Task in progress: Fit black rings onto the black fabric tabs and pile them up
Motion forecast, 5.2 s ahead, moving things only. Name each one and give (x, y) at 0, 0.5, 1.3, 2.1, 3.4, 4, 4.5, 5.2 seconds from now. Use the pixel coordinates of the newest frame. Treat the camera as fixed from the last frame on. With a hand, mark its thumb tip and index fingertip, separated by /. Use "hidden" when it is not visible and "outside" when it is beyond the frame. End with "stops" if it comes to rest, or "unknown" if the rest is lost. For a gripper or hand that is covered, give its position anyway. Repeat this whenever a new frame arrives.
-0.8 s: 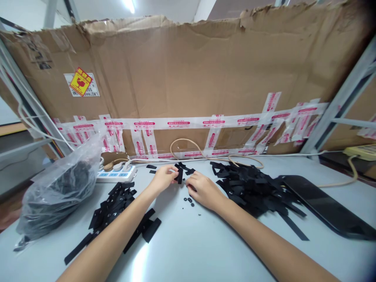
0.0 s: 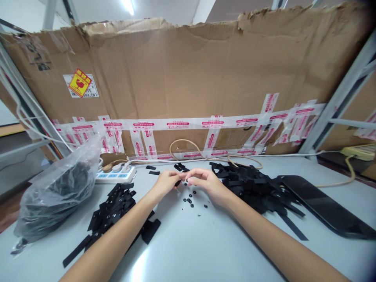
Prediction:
black fabric tab: (179, 182) (181, 178) (183, 178) (188, 179) (184, 180) (181, 180) (184, 183) (186, 185)
small black ring: (186, 183) (189, 173) hidden hidden hidden hidden hidden hidden
small black ring: (194, 192) (194, 192) (194, 192) (194, 192) (194, 192) (195, 192) (188, 181) hidden
left hand: (183, 176)/(184, 182) (186, 172)/(187, 176) (184, 173)/(185, 176) (186, 176)/(187, 178) (187, 176)/(188, 179) (182, 177)/(182, 179) (188, 178)/(189, 182) (192, 180)/(192, 180)
right hand: (188, 180)/(187, 179) (191, 173)/(191, 172) (190, 179)/(185, 181) (192, 177)/(187, 181) (196, 173)/(196, 180) (197, 194)/(197, 195) (187, 181)/(190, 182) (187, 180)/(190, 180)

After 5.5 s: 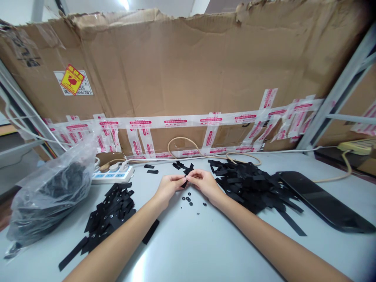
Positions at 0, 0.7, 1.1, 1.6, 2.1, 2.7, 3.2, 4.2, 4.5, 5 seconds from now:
black fabric tab: (185, 183) (186, 180) (191, 183) (212, 169) hidden hidden hidden hidden hidden hidden
black fabric tab: (153, 172) (153, 172) (153, 172) (153, 172) (156, 171) (168, 174) (172, 174) (183, 184) (184, 186) (185, 187)
small black ring: hidden hidden hidden (184, 183) (184, 183) (184, 183) (185, 182) (188, 173) hidden hidden
left hand: (191, 179)/(190, 179) (187, 180)/(185, 183) (187, 185)/(187, 189) (169, 173)/(173, 170) (152, 173)/(155, 174) (169, 172)/(174, 173) (172, 175)/(176, 163) (190, 173)/(186, 174) (191, 174)/(188, 176) (189, 175)/(185, 177)
right hand: (186, 178)/(188, 179) (187, 179)/(189, 182) (195, 186)/(190, 186) (215, 165)/(214, 168) (204, 177)/(197, 177) (188, 183)/(185, 187) (188, 183)/(187, 189) (189, 175)/(189, 173) (188, 176)/(189, 174) (185, 176)/(187, 178)

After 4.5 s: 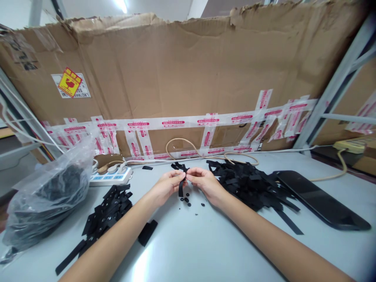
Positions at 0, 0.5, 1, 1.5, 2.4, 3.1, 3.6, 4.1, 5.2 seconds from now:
black fabric tab: (181, 186) (182, 187) (189, 186) (191, 185) (186, 184) (182, 185) (184, 187) (186, 188) (188, 186)
small black ring: (193, 183) (193, 183) (193, 183) (193, 183) (193, 183) (192, 184) (183, 177) hidden hidden
left hand: (188, 174)/(186, 177) (187, 175)/(183, 178) (186, 176)/(187, 178) (186, 176)/(187, 179) (182, 176)/(182, 179) (180, 177)/(179, 181) (181, 180)/(181, 182) (184, 179)/(184, 182) (185, 177)/(185, 181)
right hand: (185, 177)/(187, 175) (183, 177)/(185, 179) (187, 176)/(189, 177) (187, 177)/(189, 175) (191, 177)/(190, 178) (194, 182)/(192, 187) (185, 177)/(182, 181) (186, 177)/(183, 180) (189, 175)/(190, 179)

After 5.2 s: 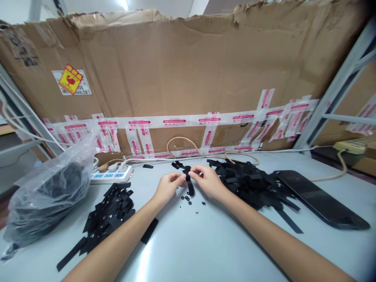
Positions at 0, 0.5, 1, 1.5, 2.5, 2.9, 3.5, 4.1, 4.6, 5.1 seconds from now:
black fabric tab: (187, 170) (187, 170) (185, 170) (184, 172) (182, 171) (186, 174) (192, 181) (189, 185) (186, 188) (185, 187)
small black ring: hidden (180, 178) (180, 178) (180, 178) (180, 178) (189, 167) hidden hidden hidden hidden
left hand: (185, 176)/(186, 179) (169, 169)/(171, 171) (167, 169)/(170, 171) (182, 172)/(177, 163) (173, 170)/(174, 168) (180, 174)/(180, 171) (185, 177)/(183, 175) (185, 176)/(184, 175) (184, 175)/(184, 175) (182, 174)/(182, 176)
right hand: (190, 173)/(191, 177) (212, 166)/(211, 168) (186, 170)/(184, 173) (185, 167)/(185, 171) (183, 177)/(179, 179) (189, 168)/(188, 168) (184, 173)/(184, 174) stops

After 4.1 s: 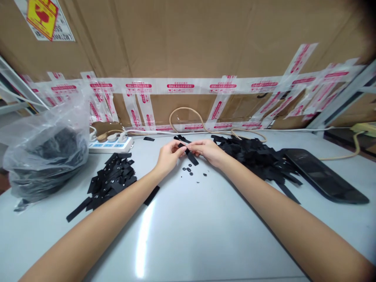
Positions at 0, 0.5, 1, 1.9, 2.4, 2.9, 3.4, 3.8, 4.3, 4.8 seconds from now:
black fabric tab: (191, 157) (187, 159) (186, 159) (186, 153) (178, 147) (184, 152) (189, 154) (191, 154) (192, 156) (190, 158)
small black ring: (190, 165) (190, 165) (190, 165) (190, 165) (190, 165) (193, 139) (184, 148) hidden hidden hidden
left hand: (187, 149)/(186, 148) (186, 147)/(186, 148) (185, 146)/(184, 149) (182, 147)/(181, 146) (174, 144)/(173, 144) (181, 146)/(180, 146) (185, 149)/(184, 149) (187, 151)/(186, 146) (188, 152)/(182, 148) (186, 153)/(182, 150)
right hand: (188, 149)/(187, 149) (186, 151)/(185, 149) (186, 148)/(185, 149) (186, 146)/(187, 147) (191, 167)/(191, 167) (192, 139)/(196, 139) (184, 148)/(186, 148) (184, 149)/(188, 146) (185, 148)/(188, 147) (185, 152)/(187, 152)

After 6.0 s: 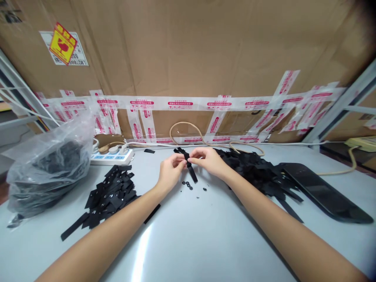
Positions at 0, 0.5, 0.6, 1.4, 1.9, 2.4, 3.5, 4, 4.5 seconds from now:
black fabric tab: (191, 170) (235, 155) hidden hidden hidden hidden hidden hidden hidden
black fabric tab: hidden (186, 153) (186, 153) (187, 152) (192, 156) (188, 156) (177, 159) (183, 150) (166, 145)
small black ring: hidden (177, 166) (177, 166) (177, 166) hidden hidden (179, 165) (180, 164) (199, 146)
left hand: (187, 161)/(188, 159) (171, 155)/(172, 151) (169, 155)/(169, 151) (172, 157)/(173, 151) (186, 158)/(186, 151) (186, 159)/(183, 146) (175, 155)/(178, 153) (179, 155)/(180, 153) (165, 151)/(167, 151)
right hand: (188, 160)/(189, 161) (231, 150)/(231, 152) (225, 149)/(222, 150) (182, 145)/(180, 145) (187, 151)/(184, 149) (186, 148)/(182, 148) (181, 167)/(180, 169) (180, 166)/(183, 165) (195, 145)/(199, 146)

